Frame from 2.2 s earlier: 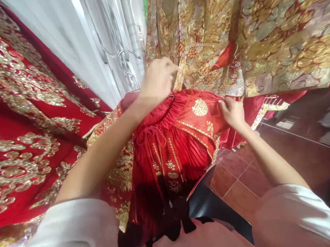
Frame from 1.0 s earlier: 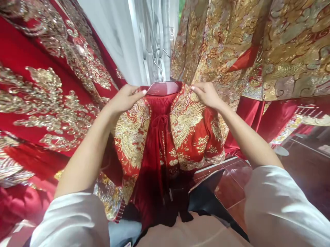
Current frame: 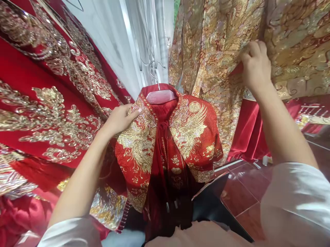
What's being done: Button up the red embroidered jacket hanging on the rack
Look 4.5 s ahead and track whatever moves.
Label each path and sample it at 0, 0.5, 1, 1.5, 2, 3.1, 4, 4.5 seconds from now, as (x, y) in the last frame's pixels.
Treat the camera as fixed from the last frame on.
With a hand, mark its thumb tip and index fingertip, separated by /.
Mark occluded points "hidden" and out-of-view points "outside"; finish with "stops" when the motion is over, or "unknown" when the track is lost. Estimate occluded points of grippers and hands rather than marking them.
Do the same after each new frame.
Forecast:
red embroidered jacket: (166, 137) (165, 138) (164, 134) (165, 134) (170, 138) (161, 139) (167, 129) (169, 131)
left hand: (141, 111)/(139, 114) (140, 115)/(137, 108) (151, 151)/(135, 142) (149, 156)/(136, 153) (125, 164)/(123, 160) (155, 159)/(155, 156) (171, 174)/(171, 172) (152, 193)/(153, 194)
right hand: (244, 59)/(240, 56) (247, 89)/(243, 85) (215, 127)/(220, 119) (205, 138)/(212, 132) (185, 143)/(190, 131) (172, 136)/(182, 118) (174, 158)/(173, 155) (192, 183)/(199, 176)

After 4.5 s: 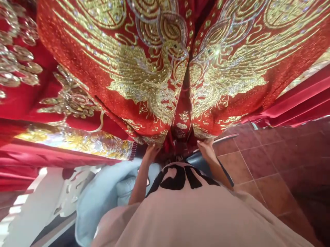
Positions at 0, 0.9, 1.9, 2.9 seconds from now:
red embroidered jacket: (180, 75) (178, 93) (182, 92) (182, 90)
left hand: (156, 143)/(156, 143) (179, 149)/(178, 150) (179, 146)/(177, 144) (178, 148)/(172, 142)
right hand: (198, 141)/(206, 136) (185, 153)/(185, 149) (183, 150)/(186, 144) (180, 148)/(183, 142)

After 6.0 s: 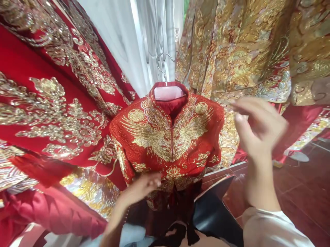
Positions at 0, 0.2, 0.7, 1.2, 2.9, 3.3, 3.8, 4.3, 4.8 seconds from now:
red embroidered jacket: (169, 141) (169, 142) (168, 137) (169, 139) (224, 167) (219, 207) (218, 207) (215, 207) (215, 207)
red pleated skirt: (170, 202) (170, 202) (170, 202) (170, 202) (170, 202) (170, 202) (172, 147) (172, 149) (172, 153)
left hand: (154, 171)/(159, 166) (137, 118)/(138, 115) (127, 104)/(124, 118) (130, 120)/(124, 108) unknown
right hand: (227, 109)/(222, 98) (208, 104)/(206, 105) (209, 101)/(209, 107) (172, 134)/(177, 134) (244, 155)/(239, 155) (229, 201)/(229, 210) unknown

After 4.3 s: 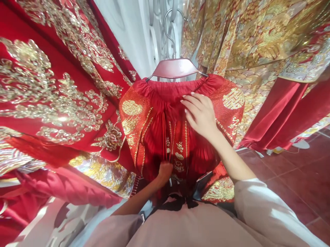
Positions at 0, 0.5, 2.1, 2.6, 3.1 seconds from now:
red pleated skirt: (178, 134) (181, 138) (180, 136) (175, 144) (173, 151)
left hand: (170, 167)/(171, 168) (184, 127)/(186, 115) (154, 105)/(143, 102) (97, 72)/(94, 75) (125, 121)/(124, 123)
right hand: (186, 111)/(180, 104) (193, 119)/(185, 117) (202, 110)/(208, 104) (240, 80)/(247, 79) (222, 105)/(223, 100)

